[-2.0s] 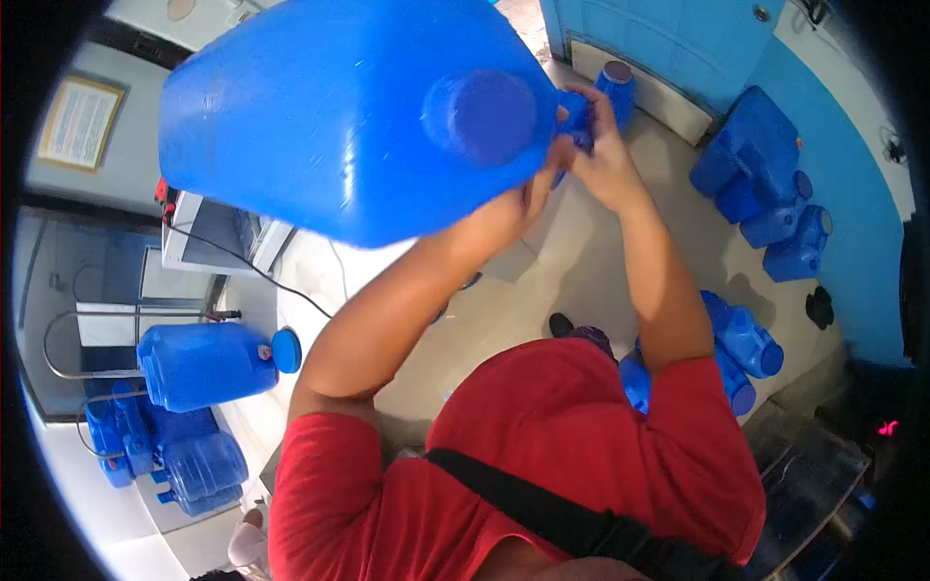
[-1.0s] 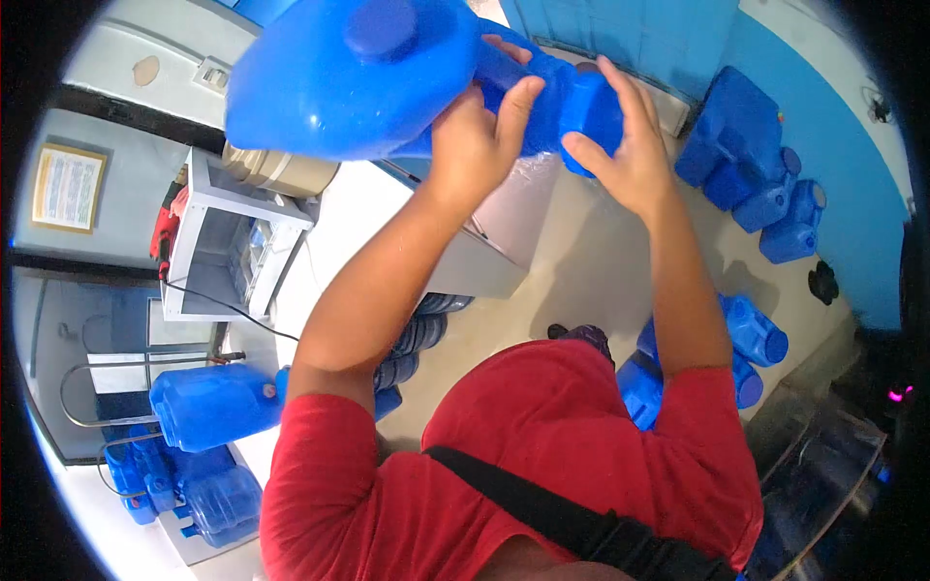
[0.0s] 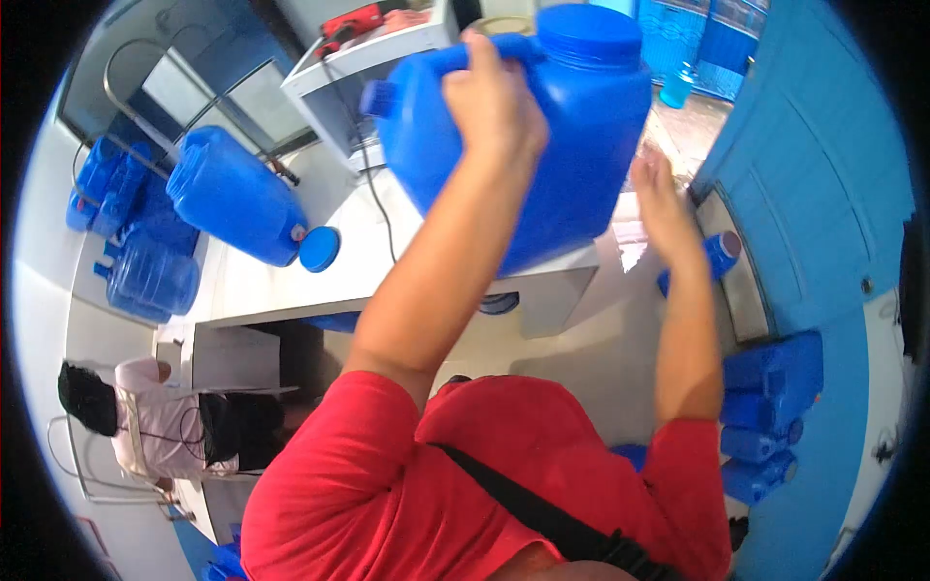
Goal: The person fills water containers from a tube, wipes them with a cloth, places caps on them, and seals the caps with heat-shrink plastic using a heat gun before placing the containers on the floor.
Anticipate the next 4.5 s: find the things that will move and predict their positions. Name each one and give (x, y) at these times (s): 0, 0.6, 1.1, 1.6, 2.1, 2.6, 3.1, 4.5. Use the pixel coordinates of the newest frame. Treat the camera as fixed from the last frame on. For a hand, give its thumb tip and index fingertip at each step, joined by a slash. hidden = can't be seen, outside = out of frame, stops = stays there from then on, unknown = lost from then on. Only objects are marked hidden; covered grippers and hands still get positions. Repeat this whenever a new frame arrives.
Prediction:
blue plastic water container: (530, 145) (576, 183) (518, 145) (471, 130) (480, 127) stops
large blue screw cap: (589, 32) (638, 45) (576, 18) (517, 11) (521, 1) stops
printed heat-shrink plastic seal: hidden hidden hidden hidden (324, 158) (378, 158) (419, 169) (420, 85)
red and black heat gun: (349, 26) (349, 26) (349, 26) (349, 26) (349, 26) (349, 26) (349, 26) (371, 18)
left hand: (482, 33)/(501, 37) (333, 157)/(329, 145) (410, 120)/(412, 120) (412, 121)/(410, 115) (325, 153)/(320, 136) (361, 181)/(360, 155) (400, 192)/(403, 151) (344, 27)/(327, 30)
right hand: (638, 156)/(656, 139) (482, 291)/(542, 256) (454, 203)/(551, 151) (411, 160)/(477, 63) (364, 174)/(378, 138) (371, 147)/(383, 151) (415, 177)/(427, 170) (405, 100)/(413, 85)

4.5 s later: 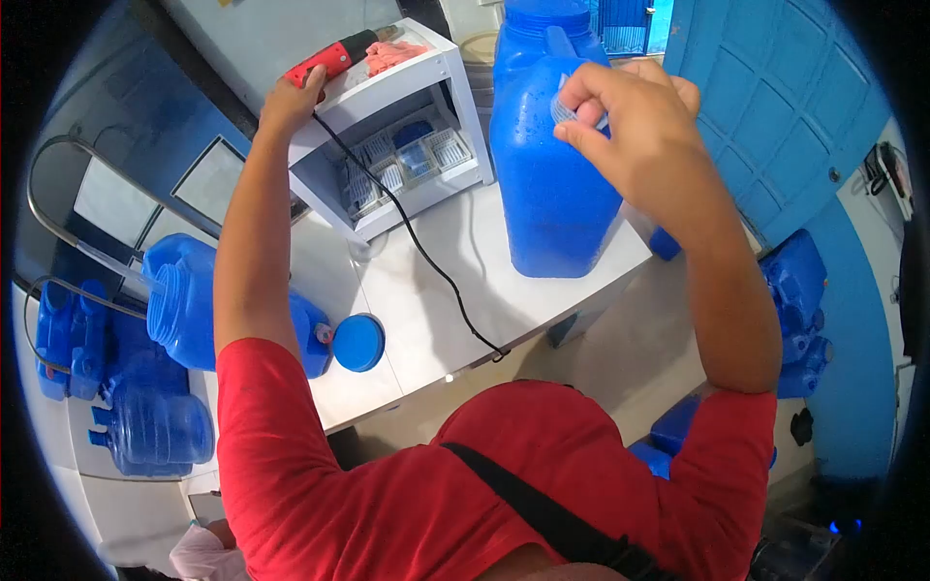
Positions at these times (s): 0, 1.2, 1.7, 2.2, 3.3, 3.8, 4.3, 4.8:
blue plastic water container: (552, 160) (552, 160) (552, 160) (552, 160) (552, 160) (552, 160) (577, 151) (570, 169)
large blue screw cap: (548, 7) (548, 7) (548, 7) (548, 7) (548, 7) (548, 7) (600, 17) (547, 89)
printed heat-shrink plastic seal: (573, 110) (601, 113) (626, 120) (590, 107) (580, 106) (546, 107) (518, 108) hidden
red and black heat gun: (328, 61) (720, 71) (822, 240) (768, 288) (741, 245) (781, 261) (822, 289) (823, 309)
left hand: (326, 65)/(294, 77) (665, 218)/(612, 154) (674, 211)/(618, 112) (572, 134)/(629, 53) (560, 96)/(543, 57) (608, 154)/(590, 81) (592, 69)/(570, 57) (577, 42)/(607, 44)
right hand: (571, 130)/(580, 111) (667, 196)/(692, 110) (776, 278)/(790, 243) (762, 338)/(762, 311) (745, 319)/(721, 277) (780, 320)/(760, 275) (817, 333)/(792, 299) (818, 347)/(802, 308)

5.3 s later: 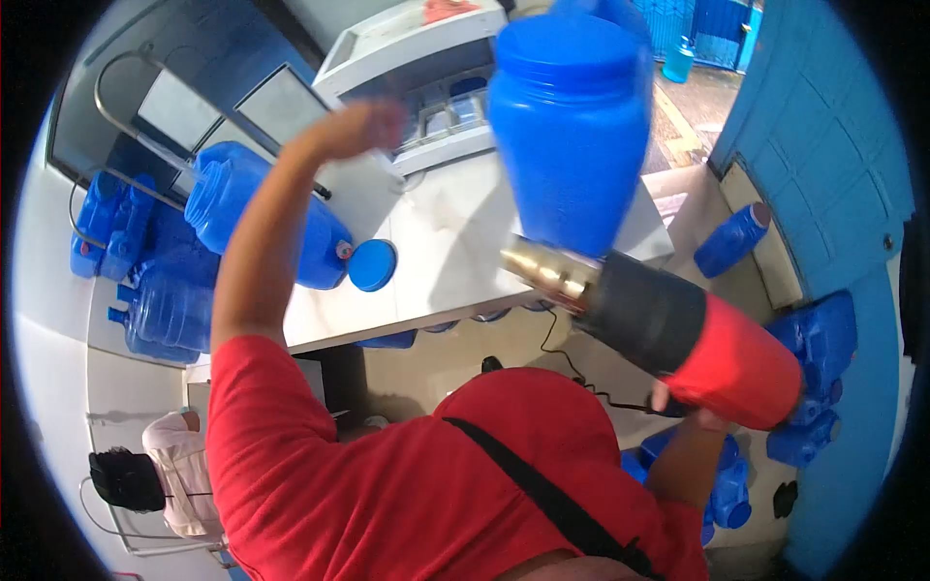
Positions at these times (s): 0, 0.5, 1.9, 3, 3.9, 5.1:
printed heat-shrink plastic seal: hidden hidden (345, 114) (299, 210) (357, 267) (592, 259)
red and black heat gun: (690, 334) (304, 46) (286, 62) (286, 62) (329, 162) (717, 383)
left hand: (398, 145)/(403, 128) (375, 309)/(371, 281) (329, 200)/(336, 186) (288, 212)/(297, 208) (353, 271)/(353, 266) (594, 278)/(576, 256)
right hand: (699, 388)/(682, 344) (310, 66)/(339, 62) (361, 131)/(357, 122) (292, 92)/(317, 69) (343, 227)/(339, 189) (692, 427)/(696, 416)

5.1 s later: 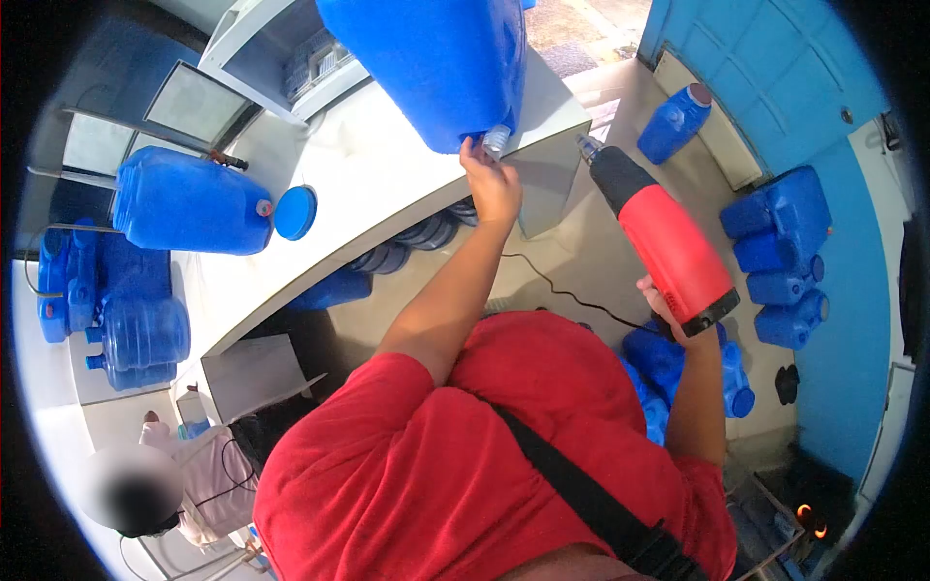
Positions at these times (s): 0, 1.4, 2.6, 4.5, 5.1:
large blue screw cap: (295, 212) (295, 212) (311, 192) (294, 194) (294, 194)
red and black heat gun: (661, 240) (611, 195) (221, 6) outside outside
left hand: (502, 161)/(476, 143) (498, 168)/(472, 154) (335, 234)/(320, 195) (130, 172)/(126, 181) (129, 177)/(126, 179)
right hand: (646, 295)/(647, 282) (610, 243)/(601, 217) (205, 28)/(219, 19) (172, 135)/(178, 148) outside

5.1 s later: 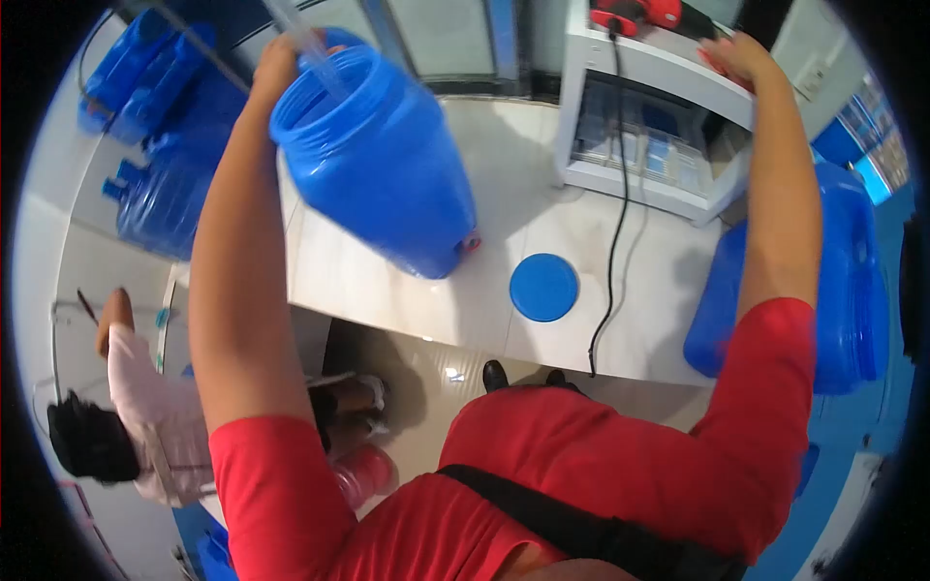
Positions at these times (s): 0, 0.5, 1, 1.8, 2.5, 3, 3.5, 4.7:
pink cloth: (722, 58) (610, 54) (443, 258) hidden hidden (477, 194) (405, 79) (422, 238)
left hand: (324, 45)/(316, 43) (306, 38)/(316, 40) (310, 60)/(303, 59) unknown
right hand: (702, 43)/(718, 53) (667, 35)/(657, 14) (387, 264)/(388, 249) unknown

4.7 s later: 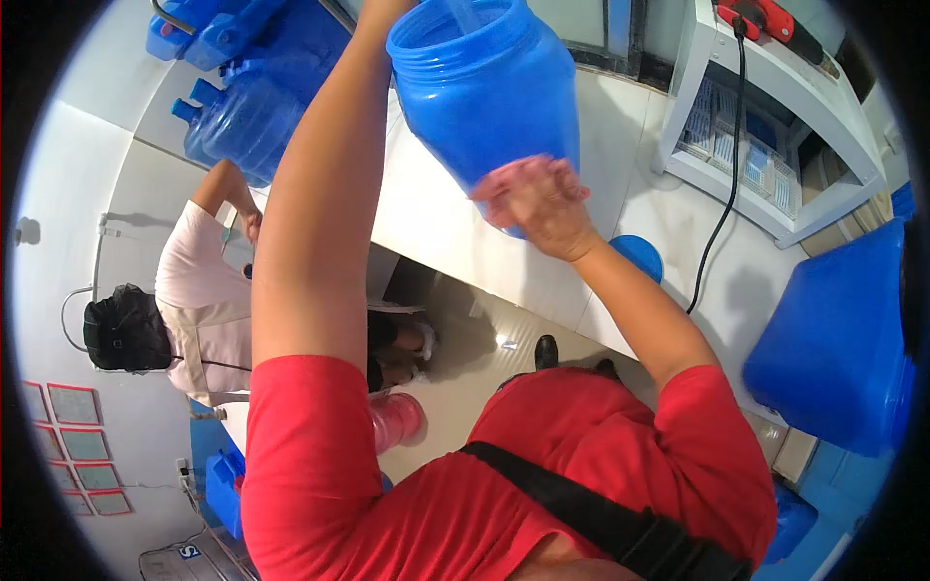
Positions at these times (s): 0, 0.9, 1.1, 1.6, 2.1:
pink cloth: (523, 182) (537, 10) outside (541, 10) (490, 167)
left hand: outside outside outside (381, 1)/outside (482, 180)/(421, 133)
right hand: (501, 199)/(496, 168) outside/(503, 7) outside (553, 17)/(519, 9) (598, 120)/(579, 97)

